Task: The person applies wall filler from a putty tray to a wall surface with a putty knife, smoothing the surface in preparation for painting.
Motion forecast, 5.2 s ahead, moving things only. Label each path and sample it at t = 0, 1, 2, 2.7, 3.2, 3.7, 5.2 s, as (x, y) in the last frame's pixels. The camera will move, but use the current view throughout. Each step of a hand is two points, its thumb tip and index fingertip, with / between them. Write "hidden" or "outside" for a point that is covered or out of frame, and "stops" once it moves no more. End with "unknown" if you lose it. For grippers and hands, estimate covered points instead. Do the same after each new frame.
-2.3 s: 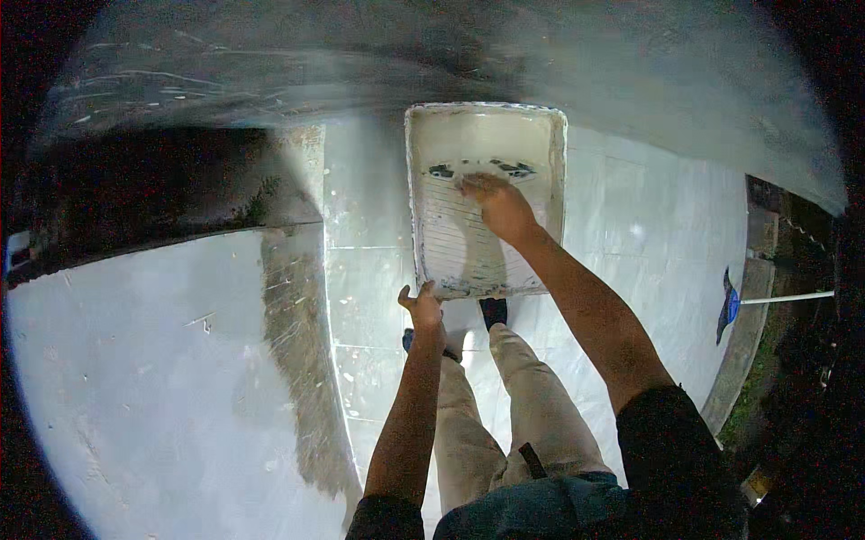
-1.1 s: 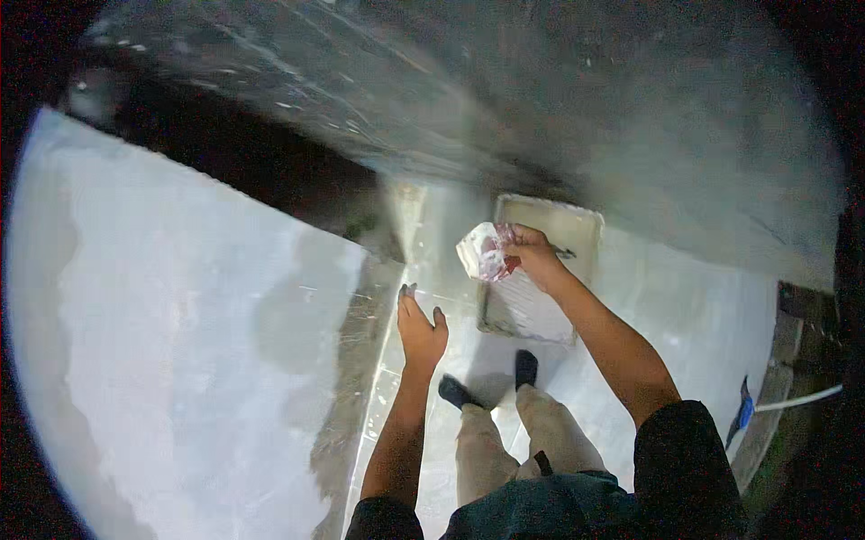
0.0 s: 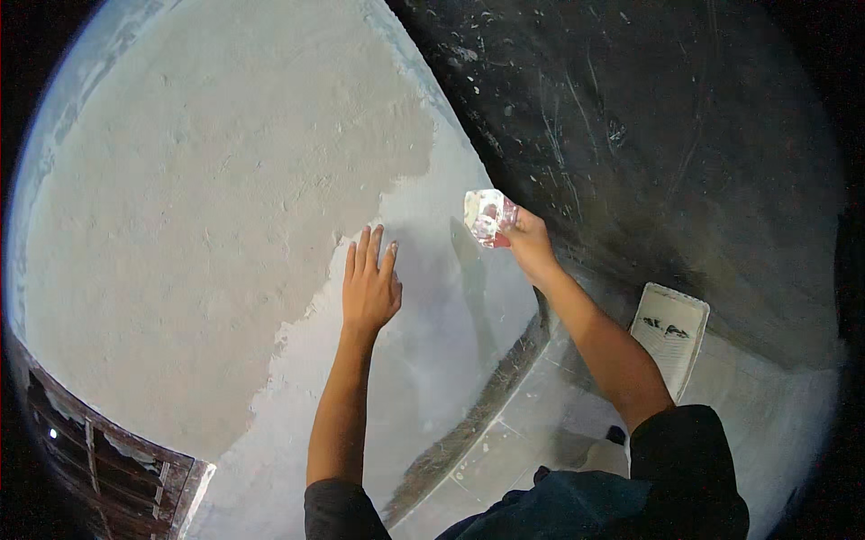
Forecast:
red-handled spreading brush coated in white filler: (492, 217) (453, 259) (470, 143) (429, 180) (427, 197) (467, 175) (481, 177)
left hand: (389, 278)/(393, 245) (418, 298)/(418, 270) (425, 271)/(426, 245) stops
right hand: (498, 221)/(489, 207) (462, 279)/(453, 257) (467, 155)/(459, 137) (457, 166)/(443, 146) (453, 167)/(446, 147) (468, 177)/(466, 154) (485, 177)/(492, 157)

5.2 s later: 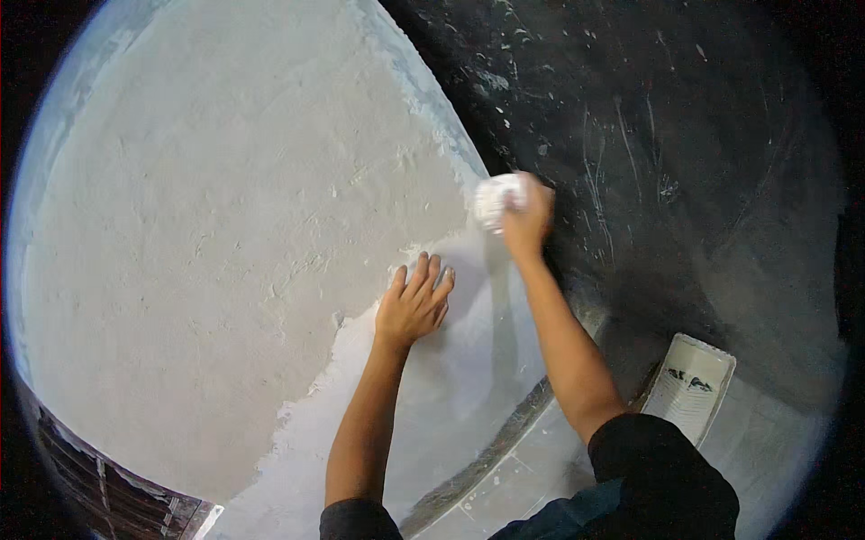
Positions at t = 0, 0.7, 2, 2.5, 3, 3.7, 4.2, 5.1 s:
red-handled spreading brush coated in white filler: (504, 201) (555, 251) (697, 369) (674, 364) (674, 368) (673, 389) (647, 357) (647, 335)
left hand: (439, 299)/(443, 271) (496, 331)/(501, 309) (641, 398)/(640, 378) (624, 421)/(603, 410) (623, 428)/(604, 427) (627, 419)/(608, 419) (596, 405)/(586, 390) (597, 392)/(603, 365)
right hand: (509, 202)/(518, 179) (568, 250)/(578, 215) (699, 372)/(699, 359) (680, 367)/(676, 356) (676, 371)/(670, 359) (674, 391)/(667, 383) (657, 356)/(651, 344) (654, 337)/(647, 322)

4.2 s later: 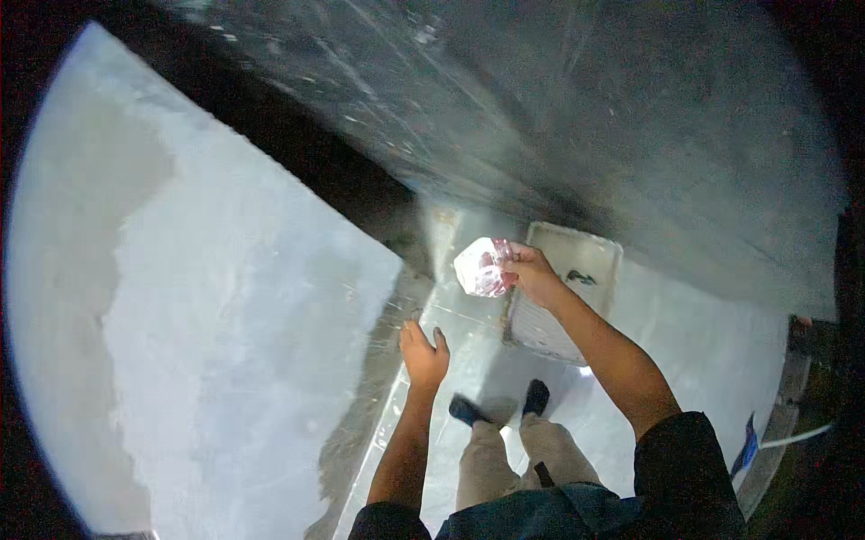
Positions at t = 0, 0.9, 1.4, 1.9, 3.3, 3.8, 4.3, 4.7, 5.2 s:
red-handled spreading brush coated in white filler: (488, 267) (465, 246) (410, 191) (405, 238) (429, 135) (370, 174) (367, 183) (382, 166) (364, 175)
left hand: (438, 334)/(419, 318) (388, 342)/(374, 309) (348, 287)/(357, 258) (338, 284)/(340, 264) (352, 260)/(350, 240) stops
right hand: (501, 266)/(491, 250) (477, 247)/(461, 228) (420, 224)/(418, 188) (419, 246)/(421, 206) (414, 147)/(419, 119) (393, 158)/(394, 130) (388, 161)/(393, 131) (392, 165)/(391, 136) (383, 160)/(389, 130)

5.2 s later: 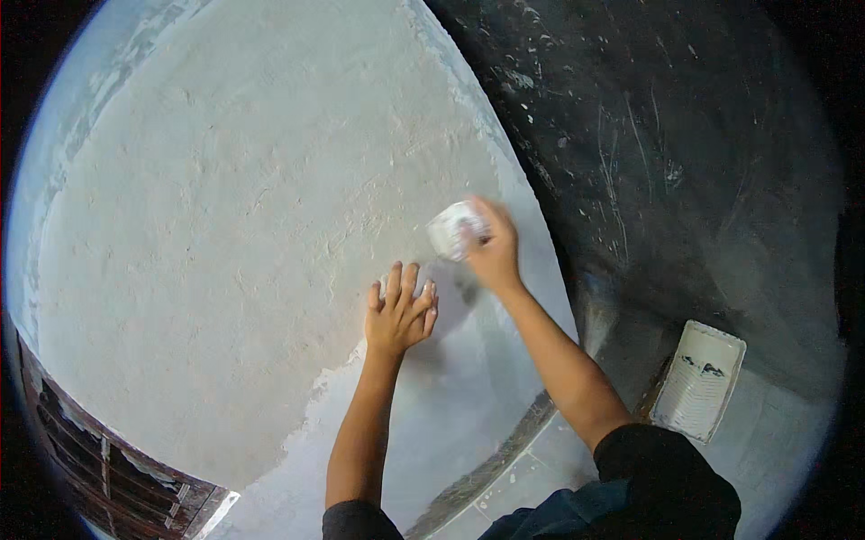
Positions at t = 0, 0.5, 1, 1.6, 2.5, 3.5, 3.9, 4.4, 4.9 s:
red-handled spreading brush coated in white filler: (458, 229) (515, 209) (491, 222) (492, 214) (671, 256) (710, 345) (699, 348) (684, 364) (687, 348)
left hand: (430, 300)/(429, 282) (433, 299)/(433, 280) (434, 301)/(434, 281) (428, 302)/(426, 279) (638, 298)/(638, 273) (662, 376)/(655, 354) (646, 404)/(621, 398) (651, 401)/(629, 402) (652, 402)/(632, 401)
right hand: (477, 221)/(485, 196) (501, 214)/(512, 187) (499, 222)/(505, 194) (506, 213)/(509, 179) (680, 259)/(683, 243) (711, 347)/(709, 335) (703, 355)/(697, 342) (689, 371)/(683, 356) (689, 356)/(684, 344)

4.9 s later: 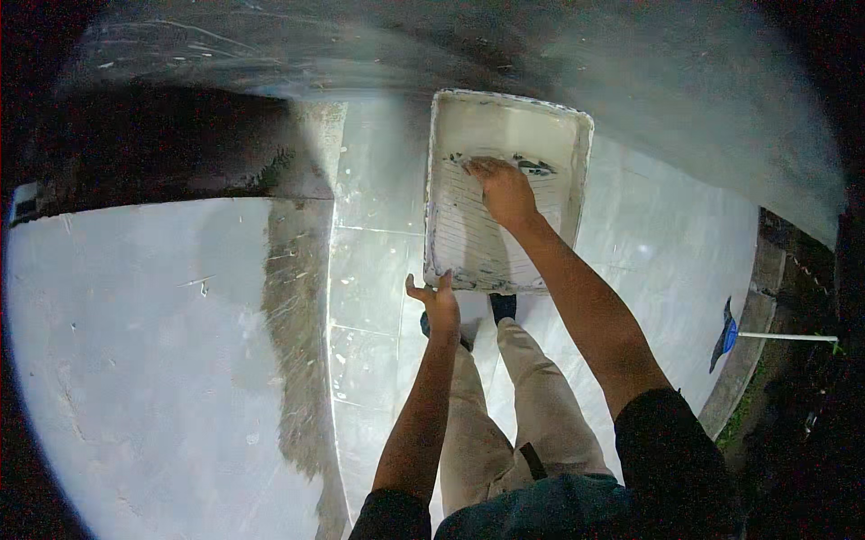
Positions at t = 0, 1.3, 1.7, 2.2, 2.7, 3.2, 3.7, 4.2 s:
red-handled spreading brush coated in white filler: (477, 169) (386, 198) (357, 200) (305, 63) (114, 146) (266, 65) (104, 50) hidden
left hand: (447, 275)/(413, 275) (343, 336)/(282, 298) (321, 397)/(256, 367) (215, 423)/(145, 381) (125, 295)/(90, 261) (119, 290)/(82, 265) (114, 241)/(85, 199) (113, 246)/(85, 202)
right hand: (488, 183)/(469, 163) (420, 191)/(381, 164) (389, 199)/(343, 170) (334, 110)/(307, 40) (148, 238)/(105, 177) (274, 64)/outside unknown

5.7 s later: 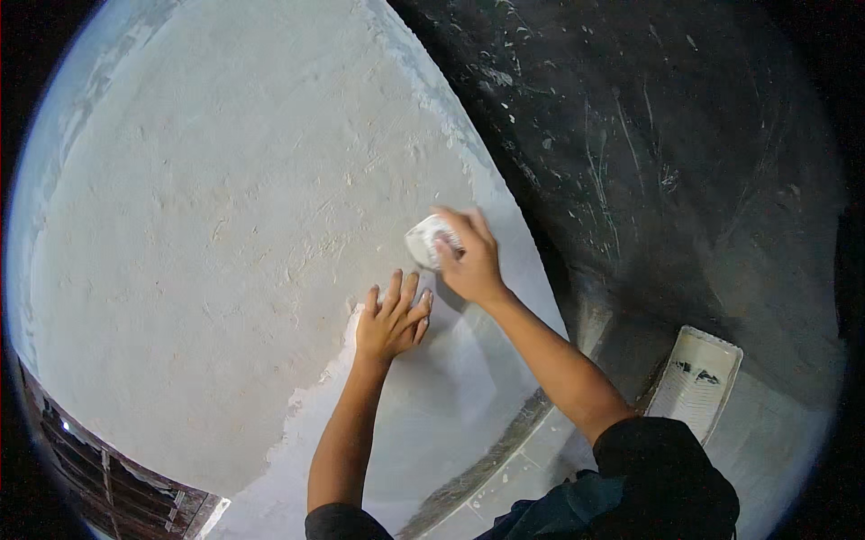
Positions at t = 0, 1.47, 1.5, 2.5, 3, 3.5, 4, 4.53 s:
red-handled spreading brush coated in white filler: (435, 240) (515, 199) (508, 201) (516, 220) (543, 261) (634, 323) (696, 381) (714, 382)
left hand: (423, 313)/(427, 290) (425, 309)/(424, 290) (424, 309)/(422, 290) (421, 314)/(426, 292) (482, 326)/(489, 300) (588, 367)/(595, 340) (656, 402)/(659, 377) (654, 426)/(637, 409)
right hand: (456, 232)/(454, 205) (499, 202)/(510, 177) (499, 201)/(510, 176) (514, 220)/(528, 194) (549, 257)/(565, 230) (641, 328)/(647, 312) (695, 385)/(697, 370) (713, 391)/(714, 375)

